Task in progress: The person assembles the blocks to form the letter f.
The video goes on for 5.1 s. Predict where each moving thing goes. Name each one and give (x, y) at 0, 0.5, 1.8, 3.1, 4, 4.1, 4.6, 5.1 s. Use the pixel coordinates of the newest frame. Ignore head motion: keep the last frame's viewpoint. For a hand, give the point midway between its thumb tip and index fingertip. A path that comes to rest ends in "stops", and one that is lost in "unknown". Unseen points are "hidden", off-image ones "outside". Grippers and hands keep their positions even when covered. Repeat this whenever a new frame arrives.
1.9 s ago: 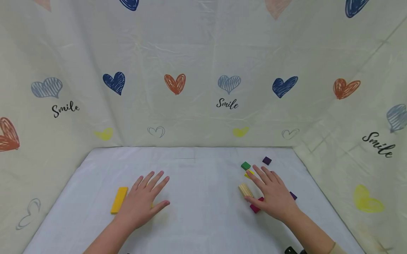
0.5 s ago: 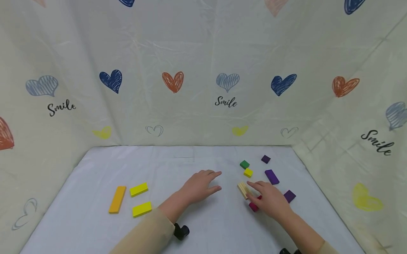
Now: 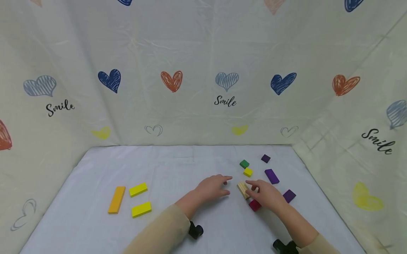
natural wood block: (244, 189) (244, 189) (242, 189) (218, 195) (200, 210) (200, 211) stops
left hand: (236, 187) (244, 189) (245, 192) (222, 197) (204, 213) stops
right hand: (251, 189) (250, 188) (247, 189) (226, 195) (208, 211) (208, 212) stops

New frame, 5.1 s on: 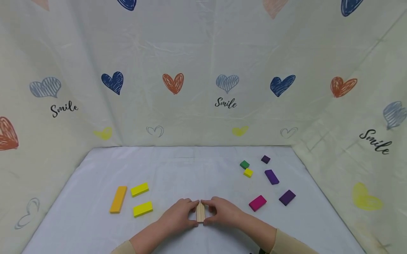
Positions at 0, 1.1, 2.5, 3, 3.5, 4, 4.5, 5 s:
yellow rectangular block: (143, 209) (143, 209) (145, 208) (146, 209) (147, 211) (155, 204) (175, 194) (191, 192)
left hand: (204, 215) (178, 206) (151, 209) (151, 212) (153, 209) (161, 201) (181, 191) (196, 188)

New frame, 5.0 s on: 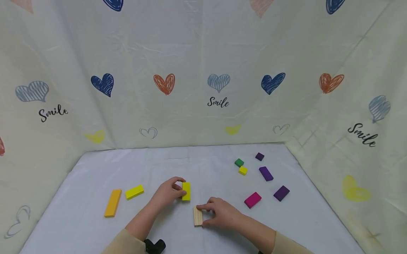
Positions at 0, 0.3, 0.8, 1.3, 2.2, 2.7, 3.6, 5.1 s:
yellow rectangular block: (186, 192) (192, 193) (195, 197) (197, 197) stops
left hand: (191, 188) (196, 191) (200, 195) (201, 196) (200, 200) (201, 202) (200, 202) (128, 193)
right hand: (204, 218) (204, 219) (204, 219) (204, 219) (204, 206) stops

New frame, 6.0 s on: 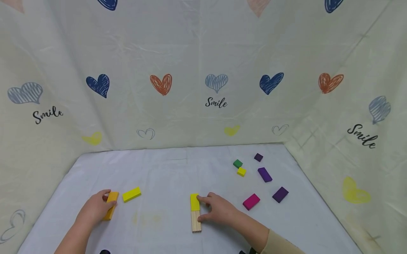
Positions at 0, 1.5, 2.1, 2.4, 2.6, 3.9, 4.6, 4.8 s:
long orange block: (111, 205) (132, 189) (168, 179) (179, 177) (184, 177) (194, 182) stops
left hand: (117, 199) (135, 179) (172, 170) (183, 169) (188, 169) (199, 175) stops

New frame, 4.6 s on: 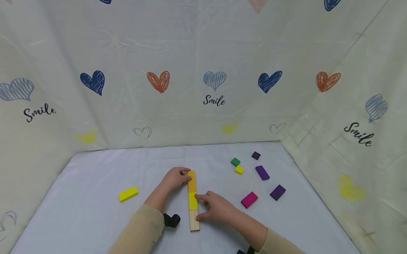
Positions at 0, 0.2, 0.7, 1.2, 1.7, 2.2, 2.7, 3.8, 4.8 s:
yellow rectangular block: (128, 193) (128, 193) (128, 193) (128, 193) (128, 193) (128, 193) (128, 193) (129, 191) (163, 177)
left hand: (196, 176) (196, 175) (196, 176) (195, 174) (178, 172) (152, 179) (136, 189) (137, 191) (169, 178)
right hand: (200, 209) (200, 206) (198, 201) stops

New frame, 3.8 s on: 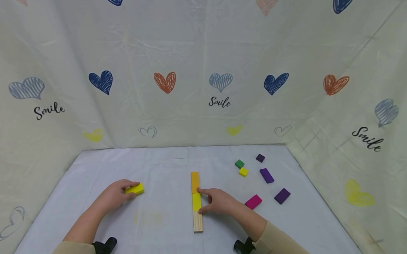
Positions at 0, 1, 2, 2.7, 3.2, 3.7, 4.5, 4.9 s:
yellow rectangular block: (135, 190) (168, 178) (185, 175) stops
left hand: (142, 191) (173, 178) (190, 177) stops
right hand: (202, 202) (202, 201) (202, 202) (202, 200) (207, 200) (232, 195) (257, 203) (256, 205)

